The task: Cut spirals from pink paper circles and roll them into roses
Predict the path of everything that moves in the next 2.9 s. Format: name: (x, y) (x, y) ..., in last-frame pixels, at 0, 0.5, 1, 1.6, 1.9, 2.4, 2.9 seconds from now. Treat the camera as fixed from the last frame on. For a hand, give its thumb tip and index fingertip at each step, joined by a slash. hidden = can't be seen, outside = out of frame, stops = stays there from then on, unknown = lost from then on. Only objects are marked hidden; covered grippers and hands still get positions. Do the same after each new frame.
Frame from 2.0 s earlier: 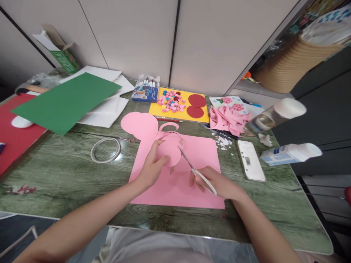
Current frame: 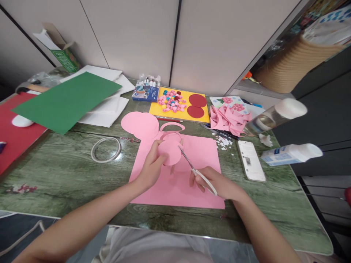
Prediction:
white-handled scissors: (196, 172) (196, 172) (197, 172) (210, 155) (200, 153) stops
right hand: (197, 180)/(197, 190) (197, 178)/(195, 188) (196, 178)/(196, 189) (209, 160)/(212, 163) (208, 156)/(211, 157) (268, 162)/(263, 158) (264, 164)/(257, 159)

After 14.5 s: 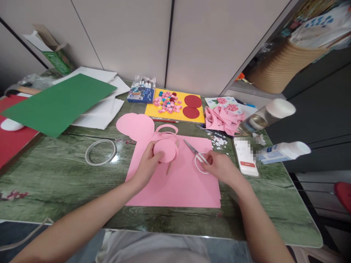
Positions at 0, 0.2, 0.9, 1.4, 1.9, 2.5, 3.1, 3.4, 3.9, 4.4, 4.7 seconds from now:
white-handled scissors: (198, 155) (204, 150) (201, 164) (200, 171) (197, 168) (195, 167) stops
left hand: (162, 153)/(163, 147) (166, 151)/(165, 150) (164, 148)/(165, 154) (168, 151)/(167, 147) (172, 156)/(169, 152) (173, 158)/(170, 153) (172, 157)/(169, 154) (171, 156)/(168, 154) (169, 155)/(168, 151) (170, 157)/(170, 151) (170, 157)/(171, 151)
right hand: (203, 162)/(207, 162) (207, 159)/(207, 160) (209, 180)/(205, 177) (209, 181)/(201, 184) (205, 174)/(197, 182) (200, 174)/(199, 182) (199, 173)/(199, 182) stops

